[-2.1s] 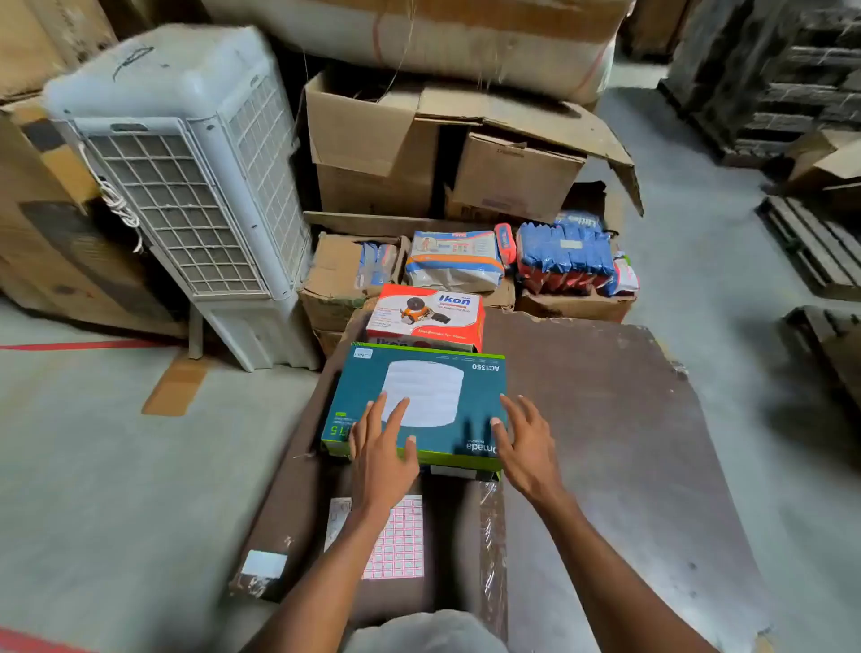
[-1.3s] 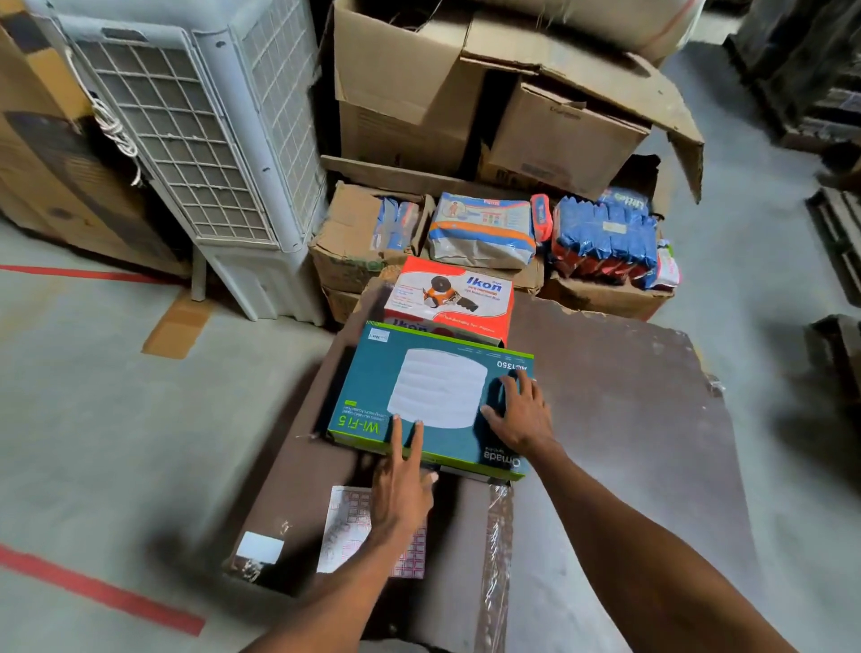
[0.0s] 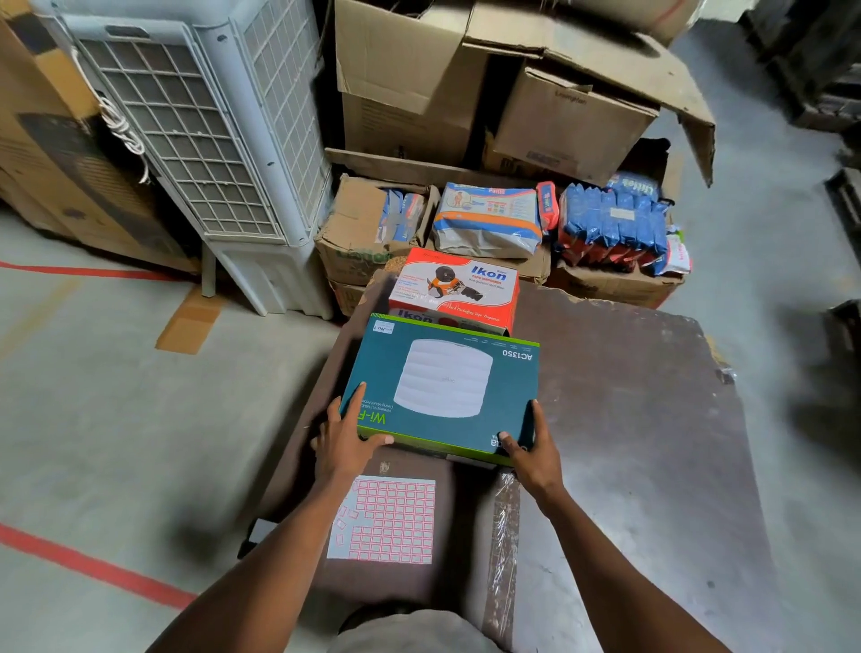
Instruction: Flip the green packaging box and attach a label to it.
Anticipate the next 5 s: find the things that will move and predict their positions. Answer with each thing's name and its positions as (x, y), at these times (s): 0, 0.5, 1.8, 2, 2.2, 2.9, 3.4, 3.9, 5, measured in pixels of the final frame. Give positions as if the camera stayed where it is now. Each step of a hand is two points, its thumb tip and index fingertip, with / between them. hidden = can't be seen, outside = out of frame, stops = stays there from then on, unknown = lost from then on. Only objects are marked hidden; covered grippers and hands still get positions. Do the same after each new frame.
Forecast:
green Omada Wi-Fi box: (441, 385) (449, 398) (459, 391) (466, 394) (470, 397) (504, 372) (496, 373) (485, 363) (452, 374)
left hand: (392, 440)/(360, 385) (394, 437)/(359, 398) (536, 413)/(565, 354) (533, 410)/(546, 374) (553, 413)/(587, 358) (484, 336)/(491, 261) (458, 329)/(458, 259) (509, 314)/(513, 267) (439, 326)/(435, 268)
right hand: (501, 439)/(531, 405) (500, 460)/(536, 409) (555, 377)/(602, 347) (542, 413)/(557, 353) (568, 424)/(624, 393) (570, 401)/(577, 374) (558, 345)/(613, 285) (530, 330)/(549, 273) (481, 334)/(487, 285)

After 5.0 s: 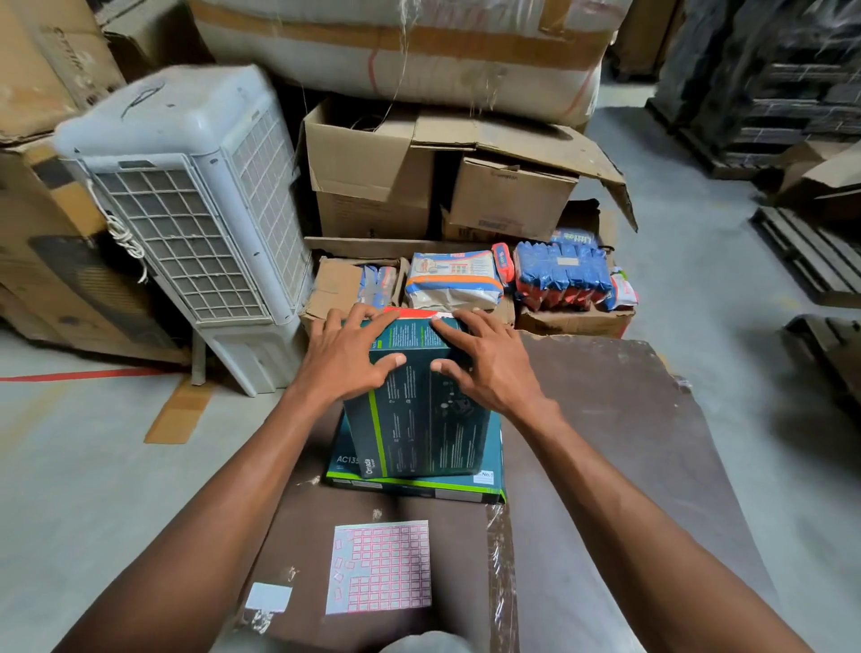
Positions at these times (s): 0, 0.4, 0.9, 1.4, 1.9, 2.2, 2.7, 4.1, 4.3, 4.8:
green Omada Wi-Fi box: (420, 394) (413, 397) (413, 400) (407, 399) (407, 392) (402, 393) (405, 389) (401, 398) stops
left hand: (403, 354)/(396, 309) (397, 350)/(388, 312) (397, 353)/(395, 323) (400, 354)/(407, 328) (408, 352)/(409, 327) (406, 354)/(407, 328) stops
right hand: (438, 356)/(438, 316) (428, 342)/(428, 319) (437, 370)/(432, 330) (441, 370)/(449, 341) (374, 533)/(368, 537) (357, 554)/(347, 549) (350, 557)/(352, 550) (407, 359)/(410, 365) (407, 355)/(412, 362) (404, 355)/(421, 323)

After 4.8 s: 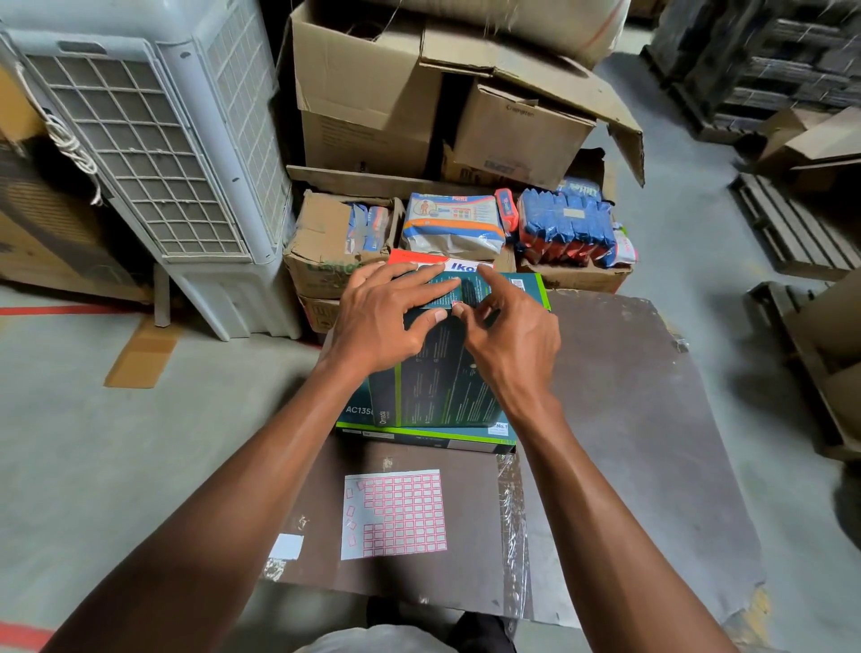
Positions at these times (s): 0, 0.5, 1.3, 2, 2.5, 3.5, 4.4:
left hand: (441, 308)/(452, 274) (441, 307)/(451, 275) (437, 309)/(439, 268) (433, 313)/(445, 284) (419, 325)/(359, 259) (462, 344)/(494, 307) (407, 358)/(405, 311)
right hand: (456, 301)/(477, 266) (459, 310)/(460, 299) (454, 311)/(453, 285) (460, 312)/(462, 275) (456, 320)/(445, 265) (513, 371)/(540, 331) (433, 362)/(430, 304)

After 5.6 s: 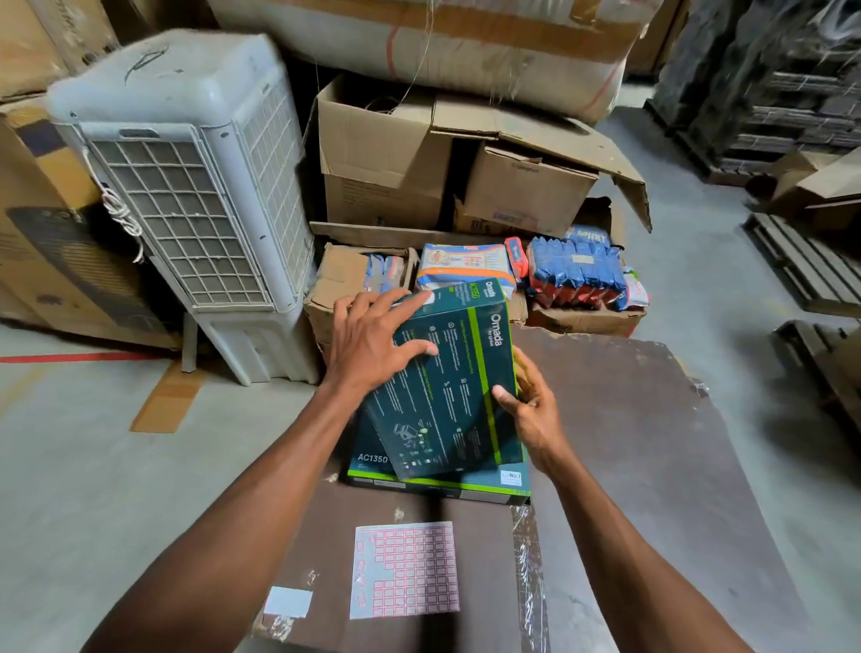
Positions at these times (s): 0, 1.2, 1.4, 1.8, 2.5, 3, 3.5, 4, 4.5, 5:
green Omada Wi-Fi box: (441, 380) (450, 369) (449, 370) (453, 368) (456, 364) (456, 364) (453, 364) (454, 366) stops
small red and white label: hidden hidden hidden hidden hidden hidden hidden (434, 458) (469, 351) (451, 343)
left hand: (438, 346)/(425, 290) (449, 338)/(456, 309) (450, 338)/(459, 312) (453, 343)/(460, 319) stops
right hand: (493, 398)/(503, 354) (484, 345)/(485, 310) (486, 347)/(498, 311) (411, 512)/(399, 515) (377, 583)/(363, 568) (374, 568)/(365, 561) (379, 562)/(377, 555) (438, 458)/(438, 460) (468, 346)/(474, 349) (455, 347)/(466, 319)

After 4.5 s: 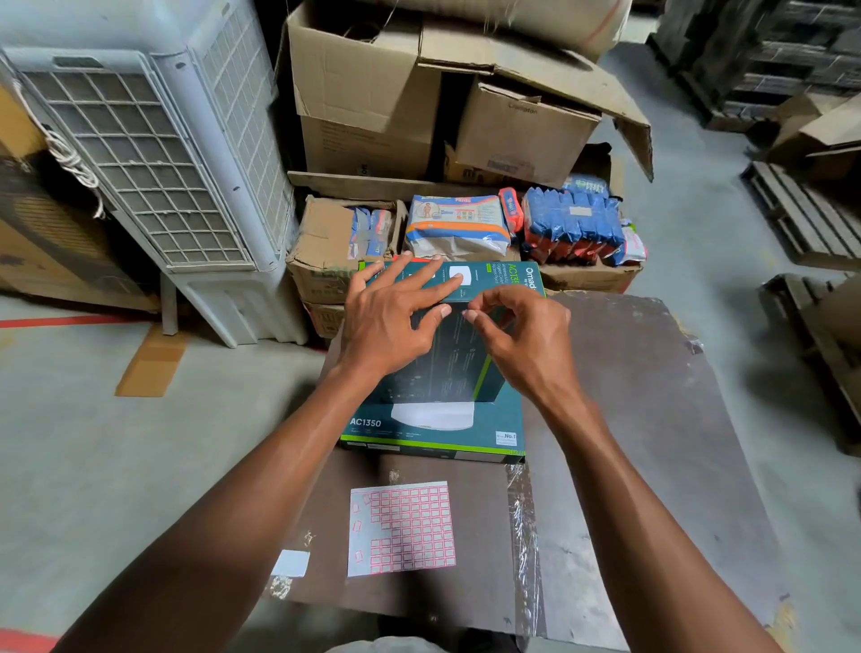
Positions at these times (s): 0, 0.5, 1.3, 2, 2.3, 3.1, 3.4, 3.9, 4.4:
small red and white label: (467, 314) (447, 305) (449, 295) (454, 299) (446, 301) (452, 297) (448, 297) (454, 296) hidden
left hand: (444, 306)/(454, 274) (438, 308)/(452, 278) (433, 306)/(453, 273) (434, 305)/(452, 270) (435, 306)/(452, 273) (451, 300)/(449, 268) (447, 303)/(448, 267) (439, 303)/(436, 259) (430, 310)/(419, 262)
right hand: (466, 308)/(472, 312) (451, 309)/(463, 278) (458, 288)/(468, 275) (467, 291)/(468, 283) (454, 302)/(455, 290) (470, 297)/(468, 288) (456, 301)/(455, 288) (476, 309)/(473, 252) (476, 304)/(439, 251)

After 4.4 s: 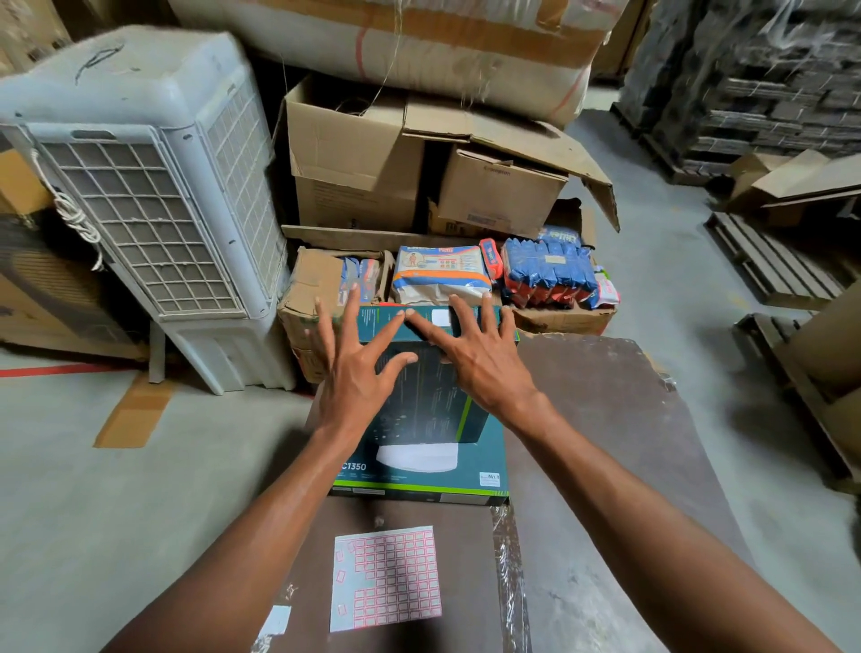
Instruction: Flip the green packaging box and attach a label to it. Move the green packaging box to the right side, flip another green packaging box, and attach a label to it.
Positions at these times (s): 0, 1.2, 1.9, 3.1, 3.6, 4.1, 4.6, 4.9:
green Omada Wi-Fi box: (426, 374) (440, 385) (440, 403) (455, 432) (448, 451) (453, 461) stops
left hand: (410, 354)/(399, 311) (464, 372)/(491, 334) (461, 401)/(452, 348) (408, 417)/(382, 395) (396, 443)/(377, 417) (412, 466)/(383, 432) (422, 472)/(386, 429) (423, 477)/(392, 430)
right hand: (453, 348)/(417, 301) (528, 407)/(536, 351) (523, 351)/(512, 357) (540, 417)/(539, 425) (540, 454)/(532, 437) (497, 470)/(520, 438) (481, 484)/(506, 429) (485, 485)/(509, 431)

